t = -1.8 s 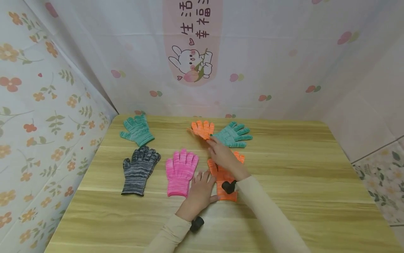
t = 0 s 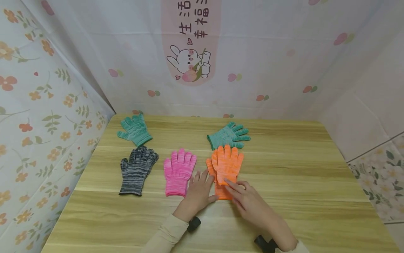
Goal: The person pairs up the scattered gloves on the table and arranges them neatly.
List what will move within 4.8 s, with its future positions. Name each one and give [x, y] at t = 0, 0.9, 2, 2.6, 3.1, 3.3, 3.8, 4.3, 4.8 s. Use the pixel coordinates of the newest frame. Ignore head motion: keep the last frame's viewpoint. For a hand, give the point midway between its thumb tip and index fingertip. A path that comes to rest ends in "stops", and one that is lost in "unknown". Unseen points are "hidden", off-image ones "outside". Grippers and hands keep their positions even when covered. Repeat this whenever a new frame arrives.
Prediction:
right hand: [231, 195] [230, 207] [227, 203] [231, 185] [231, 185] [231, 183] [220, 157] [206, 149] [214, 143]

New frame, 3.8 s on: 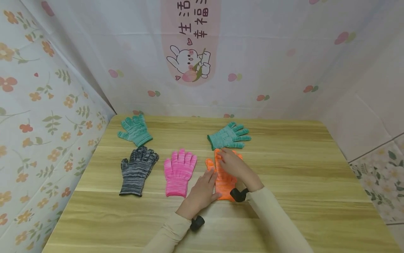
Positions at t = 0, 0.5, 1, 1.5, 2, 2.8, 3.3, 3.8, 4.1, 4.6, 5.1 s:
teal knit glove: [228, 136] [228, 136] [230, 136] [239, 129] [273, 133] [277, 143] [268, 168] [269, 175] [268, 176] [272, 177] [272, 173]
right hand: [220, 157] [207, 149] [214, 143] [249, 120] [285, 120] [287, 143] [267, 191] [268, 203] stops

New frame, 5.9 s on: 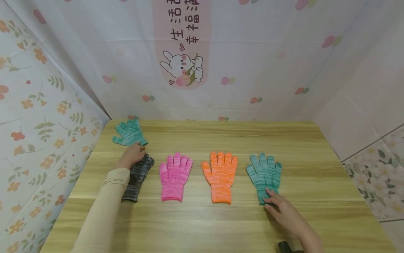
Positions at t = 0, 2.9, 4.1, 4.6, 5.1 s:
teal knit glove: [130, 134] [265, 185] [276, 173] [268, 177] [268, 178]
left hand: [146, 148] [281, 202] [271, 190] [259, 195] [258, 197]

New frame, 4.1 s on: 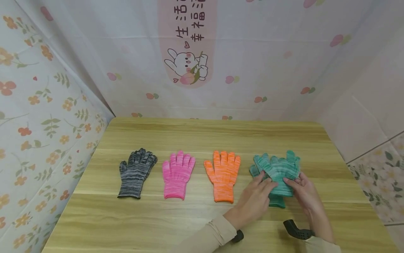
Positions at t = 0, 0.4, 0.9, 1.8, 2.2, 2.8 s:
teal knit glove: [280, 173] [272, 177] stops
left hand: [275, 190] [262, 195] [261, 197] [270, 204] stops

